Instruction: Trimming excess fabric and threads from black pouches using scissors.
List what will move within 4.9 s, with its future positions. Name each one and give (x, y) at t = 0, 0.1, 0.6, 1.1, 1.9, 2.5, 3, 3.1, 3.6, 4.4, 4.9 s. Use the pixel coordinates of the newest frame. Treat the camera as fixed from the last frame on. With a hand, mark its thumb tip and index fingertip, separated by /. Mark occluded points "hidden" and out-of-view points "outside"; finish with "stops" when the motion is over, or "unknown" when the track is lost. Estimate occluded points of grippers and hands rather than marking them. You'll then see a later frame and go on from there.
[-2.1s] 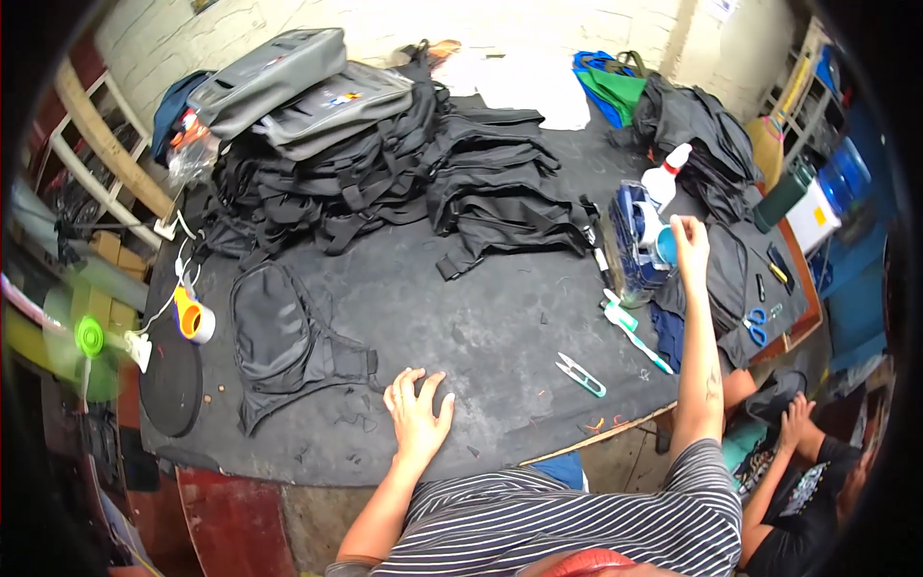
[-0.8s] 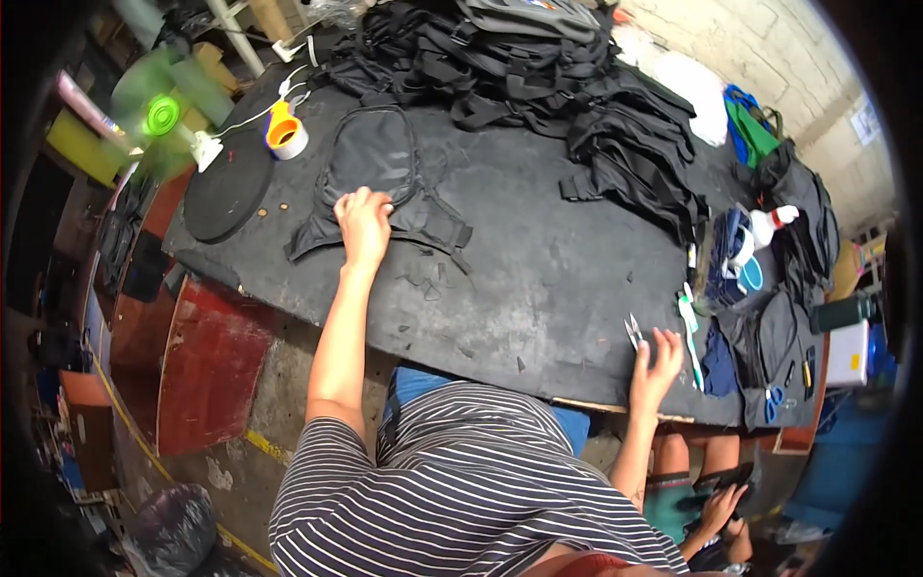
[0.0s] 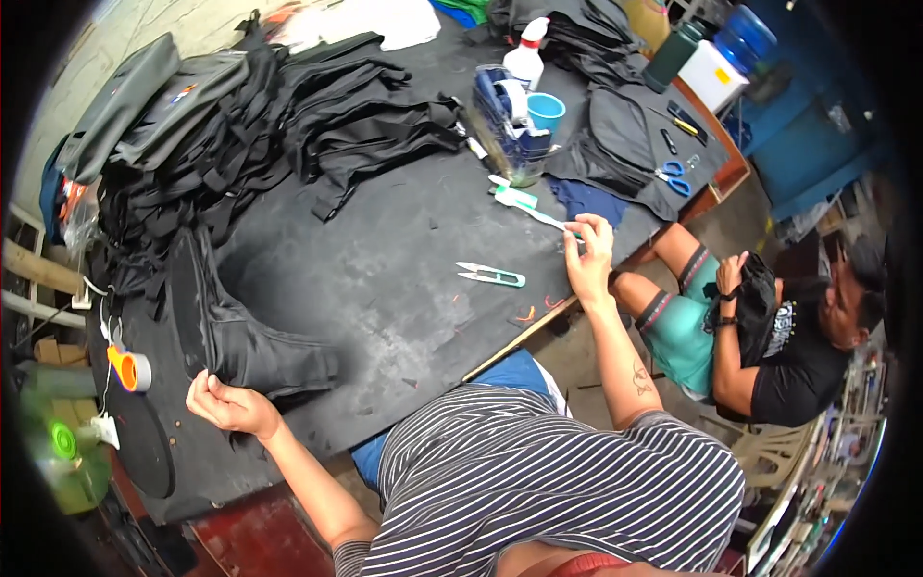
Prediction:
black fabric pouch: (231, 329) (235, 293) (281, 284) (281, 284) (276, 277) (281, 286) (279, 288) (280, 288) (279, 288) (283, 306) (282, 306)
blue-handled scissors: (662, 175) (662, 175) (662, 175) (665, 188) (632, 256) (409, 354) (404, 350) (405, 350) (403, 352) (375, 424) (355, 416)
left hand: (208, 372)/(206, 367) (233, 351)/(230, 345) (305, 359)/(301, 348) (349, 351)/(353, 339) (379, 289)/(384, 284) (384, 309)/(386, 302) (385, 309)/(386, 305) (384, 309)/(385, 305) (387, 312)/(386, 309) (389, 373)/(394, 360) (389, 372)/(395, 365)
right hand: (571, 235)/(573, 228) (587, 221)/(589, 215) (682, 184)/(678, 170) (686, 191)/(682, 182) (677, 235)/(666, 226) (453, 355)/(452, 349) (438, 355)/(447, 350) (438, 354)/(448, 349) (440, 353)/(449, 352) (508, 363)/(525, 351) (468, 365)/(502, 347)

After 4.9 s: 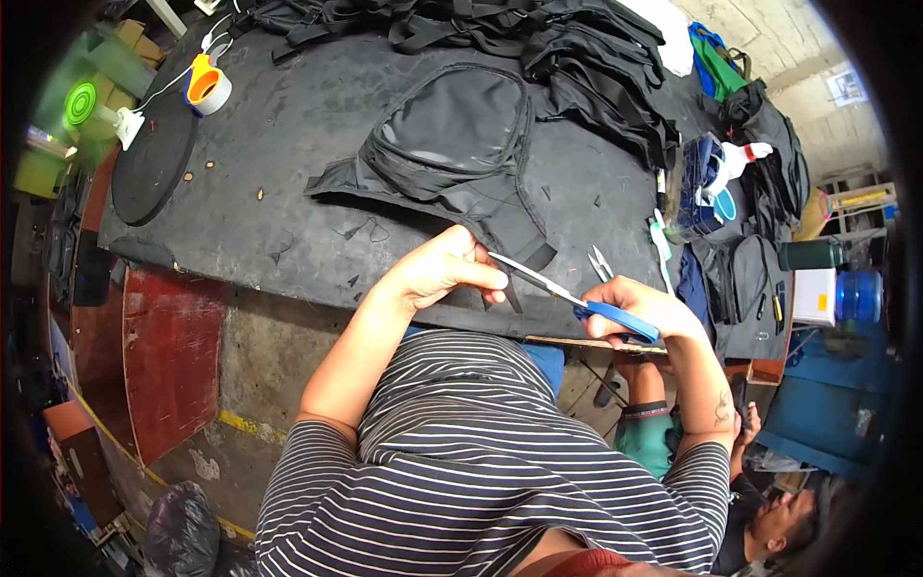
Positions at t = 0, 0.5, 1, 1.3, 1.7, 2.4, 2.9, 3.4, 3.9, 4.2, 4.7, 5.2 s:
black fabric pouch: (447, 144) (447, 145) (454, 155) (445, 159) (416, 180) (433, 183) (439, 176) (437, 176) (436, 175) (435, 176) (431, 179) (420, 176)
blue-handled scissors: (577, 301) (572, 301) (635, 292) (632, 300) (573, 324) (551, 337) (563, 323) (560, 327) (559, 323) (557, 323) (565, 318) (567, 325)
left hand: (501, 281)/(504, 279) (502, 277)/(503, 271) (396, 184)/(412, 147) (421, 219)/(417, 199) (502, 194)/(484, 177) (469, 266)/(483, 267) (537, 263)/(538, 257) (540, 264)/(542, 259) (541, 264)/(545, 259) (539, 264)/(541, 257) (524, 275)/(526, 264) (482, 290)/(487, 283)
right hand: (581, 330)/(602, 338) (571, 336)/(602, 335) (639, 321)/(634, 325) (639, 327)/(621, 335) (566, 341)/(561, 354) (546, 355)/(533, 362) (547, 346)/(541, 343) (534, 352)/(536, 345) (537, 343)/(534, 346) (535, 339)/(532, 349) (543, 332)/(541, 347) (569, 354)/(574, 365)

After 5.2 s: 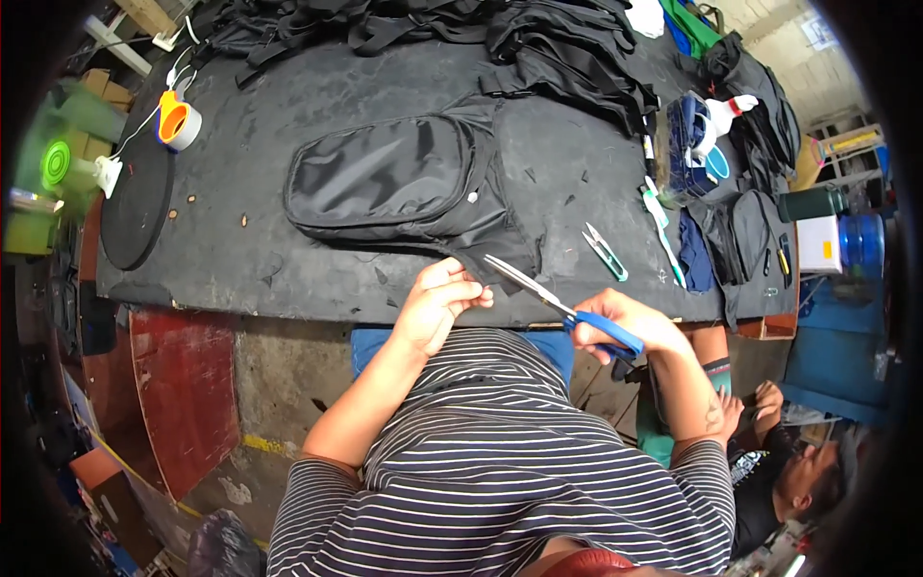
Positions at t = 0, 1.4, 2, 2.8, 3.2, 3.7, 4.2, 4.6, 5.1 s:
black fabric pouch: (398, 179) (392, 172) (392, 171) (396, 172) (408, 183) (400, 148) (433, 131) (510, 194) (535, 208)
blue-handled scissors: (567, 310) (548, 309) (549, 304) (543, 304) (643, 240) (652, 225) stops
green thread snips: (606, 252) (606, 252) (606, 252) (606, 252) (606, 252) (604, 250) (618, 253) (603, 260) (581, 270)
left hand: (477, 285)/(481, 277) (471, 288)/(466, 277) (470, 290)/(464, 278) (465, 292)/(468, 272) (353, 221)/(344, 206) (369, 179)/(374, 179) (430, 159)/(436, 141) (477, 238)/(498, 221) (532, 247)/(548, 247)
right hand: (572, 341)/(580, 349) (552, 330)/(576, 339) (549, 338)/(587, 328) (540, 334)/(567, 333) (637, 259)/(653, 244) (598, 256)/(615, 243) (616, 256)/(625, 254) (624, 255)/(633, 250) (566, 273)/(575, 259)

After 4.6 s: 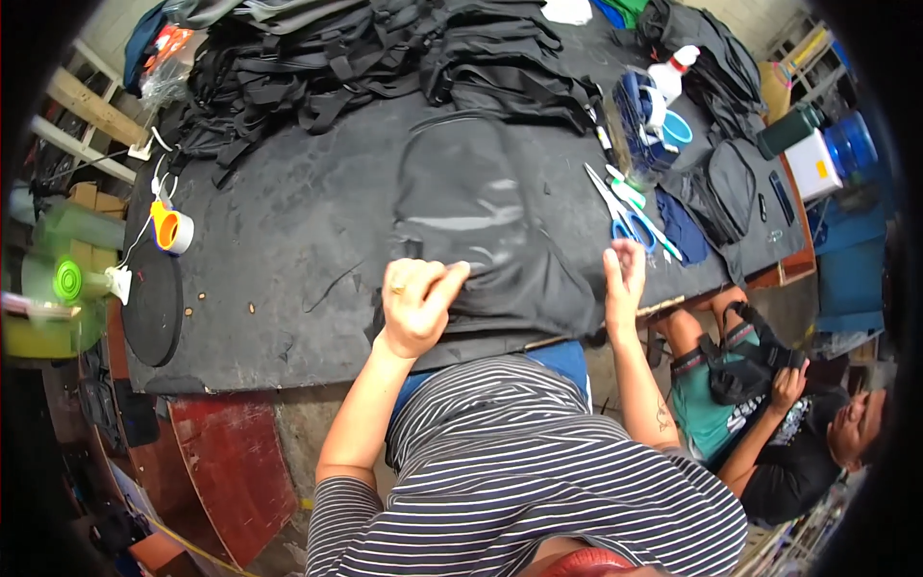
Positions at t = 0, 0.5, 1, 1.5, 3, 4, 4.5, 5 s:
black fabric pouch: (469, 231) (500, 235) (502, 230) (500, 232) (486, 234) (426, 227) stops
green thread snips: (581, 264) (557, 281) (562, 290) (548, 302) (545, 294) (572, 227) (542, 219) (537, 221)
left hand: (449, 280)/(460, 260) (505, 273)/(520, 269) (509, 285)/(515, 279) (507, 292)/(513, 288) (453, 214)/(447, 186) (517, 212)/(514, 207) (511, 217)/(515, 206) (518, 226)/(523, 201)
right hand: (603, 252)/(613, 244) (547, 287)/(553, 271) (548, 298)/(562, 283) (543, 313)/(554, 303) (526, 298)/(535, 277) (559, 233)/(568, 215) (548, 226)/(553, 218) (550, 224)/(553, 221)

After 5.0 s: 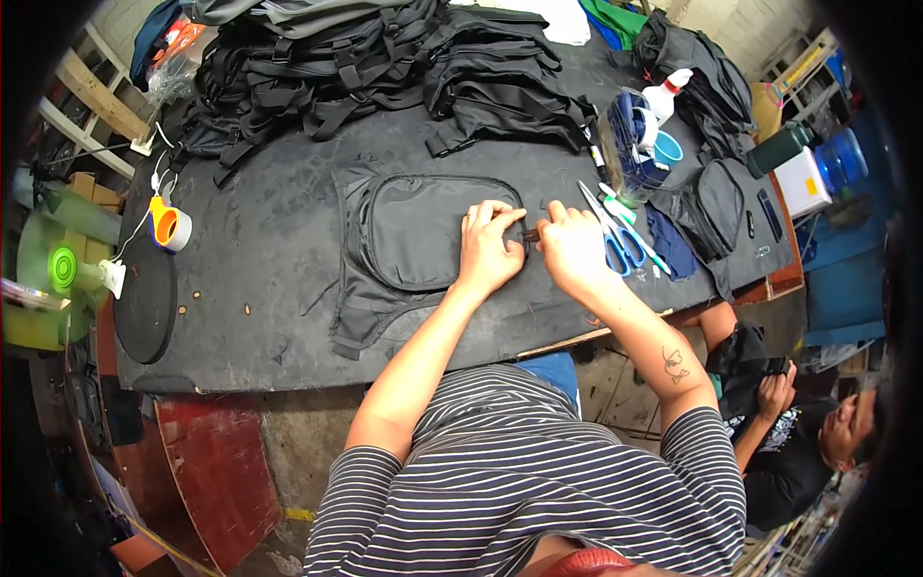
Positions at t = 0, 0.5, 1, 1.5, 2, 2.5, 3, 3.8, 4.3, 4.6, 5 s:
black fabric pouch: (424, 239) (423, 241) (422, 239) (424, 220) (422, 226) (420, 233) (425, 244) (420, 244) stops
green thread snips: (532, 235) (530, 237) (573, 217) (527, 235) (525, 240) (535, 238) (543, 237) (538, 279) (541, 280) (569, 270) (562, 268)
left hand: (513, 239)/(518, 216) (510, 233)/(509, 231) (516, 267)/(516, 246) (490, 232)/(492, 216) (488, 238)/(490, 225) (504, 249)/(504, 237) (512, 278)/(506, 286) (509, 284)/(504, 289) (510, 281)/(506, 279) (505, 267)/(510, 248) (483, 239)/(482, 236)
right hand: (544, 238)/(548, 235) (541, 238)/(544, 236) (564, 228)/(573, 210) (514, 250)/(527, 219) (513, 250)/(525, 228) (536, 242)/(539, 224) (523, 257)/(533, 243) (540, 292)/(548, 274) (543, 287)/(549, 272) (558, 275)/(565, 260) (557, 278)/(565, 258)

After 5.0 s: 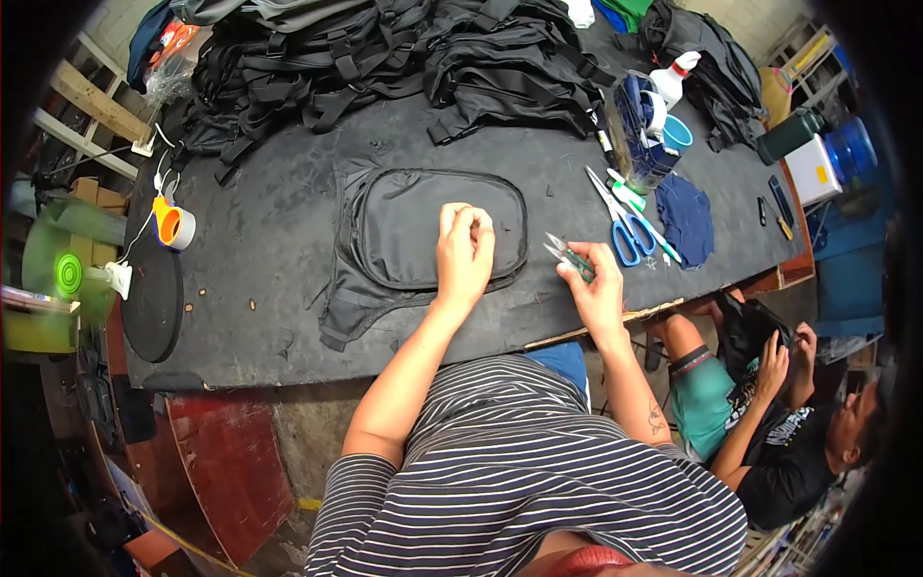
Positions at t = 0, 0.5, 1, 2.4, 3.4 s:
green thread snips: (570, 257) (552, 253) (526, 242) stops
left hand: (488, 228)/(487, 225) (510, 252)/(514, 245) (497, 247)/(507, 233) (503, 245)/(504, 239) (501, 250)/(507, 244)
right hand: (564, 267)/(573, 246) (556, 267)/(560, 244) (544, 248)/(546, 243) (545, 255)/(552, 249) (544, 253)/(545, 246)

